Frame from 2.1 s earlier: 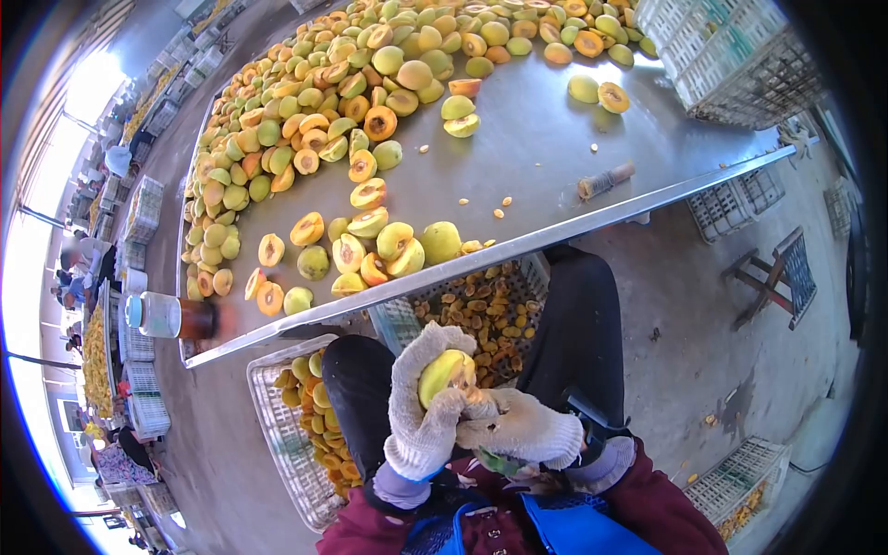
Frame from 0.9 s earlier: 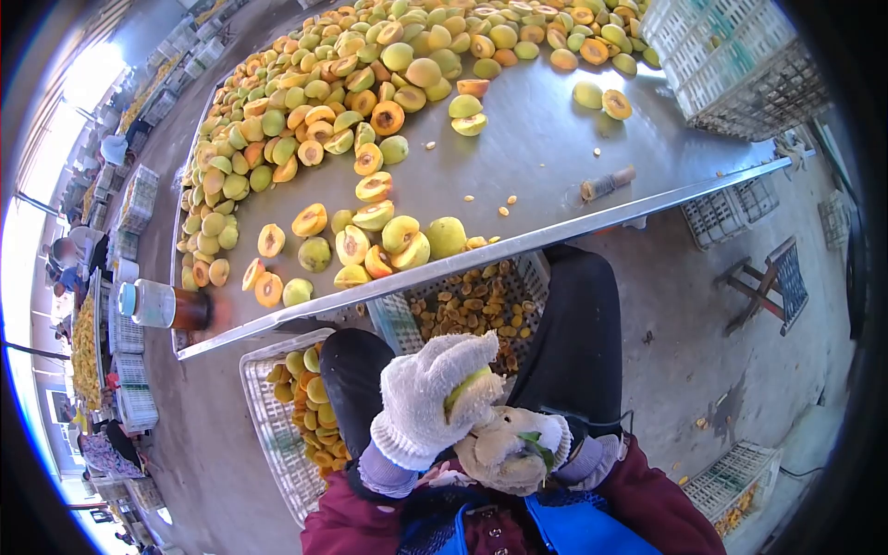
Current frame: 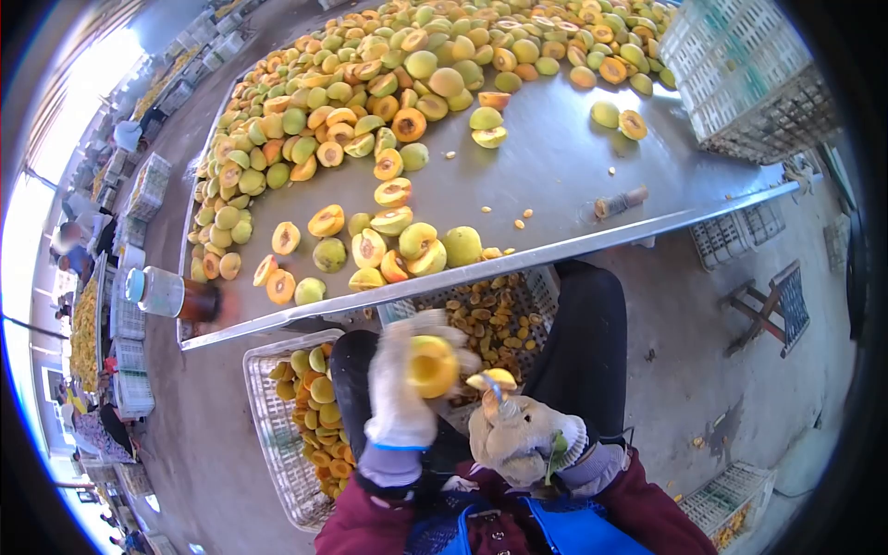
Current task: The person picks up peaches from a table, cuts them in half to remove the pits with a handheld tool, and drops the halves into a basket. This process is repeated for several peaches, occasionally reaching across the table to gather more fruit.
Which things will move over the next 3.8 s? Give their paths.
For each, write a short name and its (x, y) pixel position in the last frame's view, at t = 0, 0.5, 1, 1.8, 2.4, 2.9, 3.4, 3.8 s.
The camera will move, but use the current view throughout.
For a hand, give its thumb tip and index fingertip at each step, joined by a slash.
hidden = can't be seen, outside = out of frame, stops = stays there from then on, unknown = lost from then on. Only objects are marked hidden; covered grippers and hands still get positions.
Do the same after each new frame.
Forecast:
metal pitting tool with wooden handle: (497, 398) (465, 380) (464, 378) (472, 403) (511, 376) (475, 392) (485, 397) (503, 404)
yellow peach half: (366, 280) (367, 273) (417, 328) (468, 380) (452, 372) (456, 371) (483, 369) hidden
left hand: (390, 329)/(427, 324) (374, 276)/(363, 257) (437, 338)/(422, 303) (447, 353)/(475, 348) (473, 390)/(470, 346) (428, 360)/(455, 329) (461, 386)/(470, 340) (496, 373)/(503, 341)
right hand: (497, 436)/(481, 442) (453, 410)/(455, 400) (458, 405)/(479, 385) (461, 425)/(474, 406) (483, 400)/(492, 380) (459, 416)/(476, 399) (467, 430)/(471, 417) (487, 437)/(495, 445)

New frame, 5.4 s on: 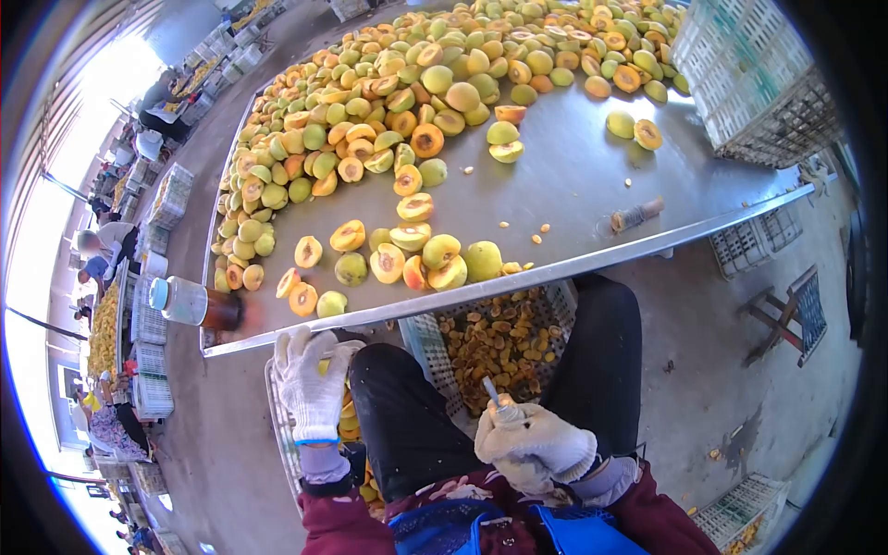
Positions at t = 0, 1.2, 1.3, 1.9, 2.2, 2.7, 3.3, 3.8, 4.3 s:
metal pitting tool with wooden handle: (501, 404) (493, 406) (492, 406) (515, 421) (500, 436) (478, 407) (489, 397) (493, 403) (500, 421)
yellow peach half with reddish pit: (387, 262) (487, 375) (491, 373) (497, 398) (506, 408) hidden hidden hidden hidden
red-orange peach half: (415, 272) (415, 272) (415, 272) (415, 272) (415, 272) (415, 272) (458, 343) (474, 383) (500, 399)
left hand: (343, 344)/(330, 328) (463, 375)/(483, 346) (471, 375)/(486, 342) (535, 392)/(532, 365) (474, 383)/(512, 376) (390, 316)/(367, 294) (476, 345)/(474, 316) (443, 353)/(486, 343) (489, 371)/(513, 369)
right hand: (485, 447)/(486, 448) (471, 429)/(486, 410) (473, 433)/(484, 415) (500, 460)/(494, 461) (505, 475)/(484, 468) (472, 435)/(476, 439) (477, 412)/(494, 400) (469, 426)/(487, 405) (483, 456)/(484, 458)

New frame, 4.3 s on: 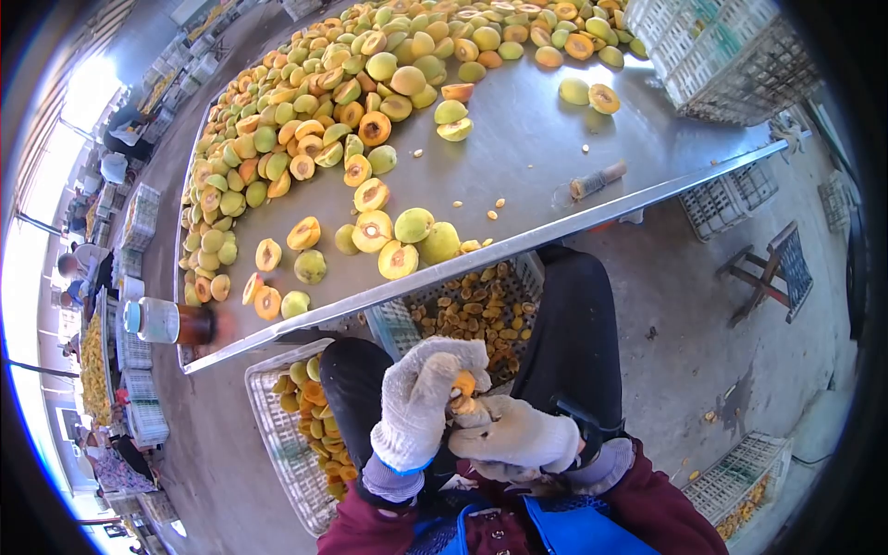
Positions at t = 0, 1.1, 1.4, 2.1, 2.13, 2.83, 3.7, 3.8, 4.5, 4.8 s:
metal pitting tool with wooden handle: (466, 408) (471, 427) (446, 405) (464, 388) (466, 385) (473, 382) (487, 375) (468, 394) (477, 394) (491, 395)
red-orange peach half: (462, 384) (425, 383) hidden hidden hidden hidden hidden hidden hidden hidden
large yellow peach half: (398, 259) (398, 259) (398, 259) (399, 337) (401, 343) (419, 370) (417, 385) (409, 380) (439, 384) (413, 386)
left hand: (441, 357)/(470, 352) (380, 341)/(421, 355) (328, 316)/(315, 305) (414, 337)/(400, 309) (413, 340)/(402, 313) (412, 357)/(413, 337) (428, 387)/(424, 348) (414, 380)/(415, 344) (447, 397)/(440, 329) (383, 385)/(415, 340)
right hand: (452, 446)/(455, 447) (478, 485)/(474, 483) (441, 441)/(454, 443) (450, 408)/(460, 393) (451, 407)/(460, 389) (459, 398)/(474, 366) (462, 403)/(479, 373) (452, 418)/(467, 389) (453, 428)/(460, 425) (455, 418)/(461, 388)

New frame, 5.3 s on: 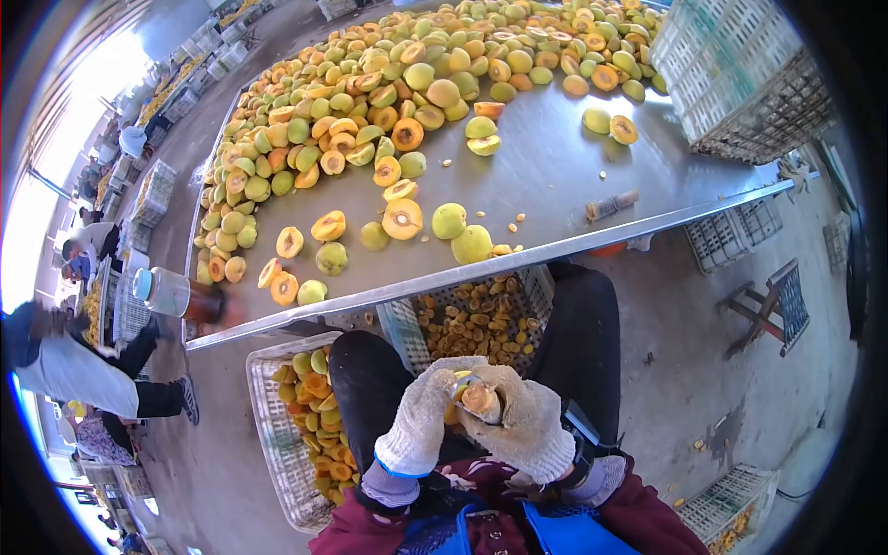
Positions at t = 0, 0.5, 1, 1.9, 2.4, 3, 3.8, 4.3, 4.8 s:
metal pitting tool with wooden handle: (477, 397) (477, 401) (474, 403) (482, 397) (505, 402) (506, 407) (507, 416) stops
large yellow peach half: (458, 393) (439, 380) (452, 389) (467, 377) (484, 379) (501, 381) stops
left hand: (450, 376)/(477, 364) (406, 350)/(448, 340) (418, 358)/(463, 349) (435, 356)/(473, 333) (491, 367)/(494, 333) (526, 377)/(533, 350) (522, 389)/(531, 359) stops
right hand: (458, 413)/(475, 378) (462, 422)/(476, 398) (461, 424)/(481, 405) (463, 424)/(470, 411) (481, 432)/(484, 440) (511, 438)/(496, 446) (522, 451)/(504, 465) (518, 455)/(502, 466) (504, 456)/(492, 467)

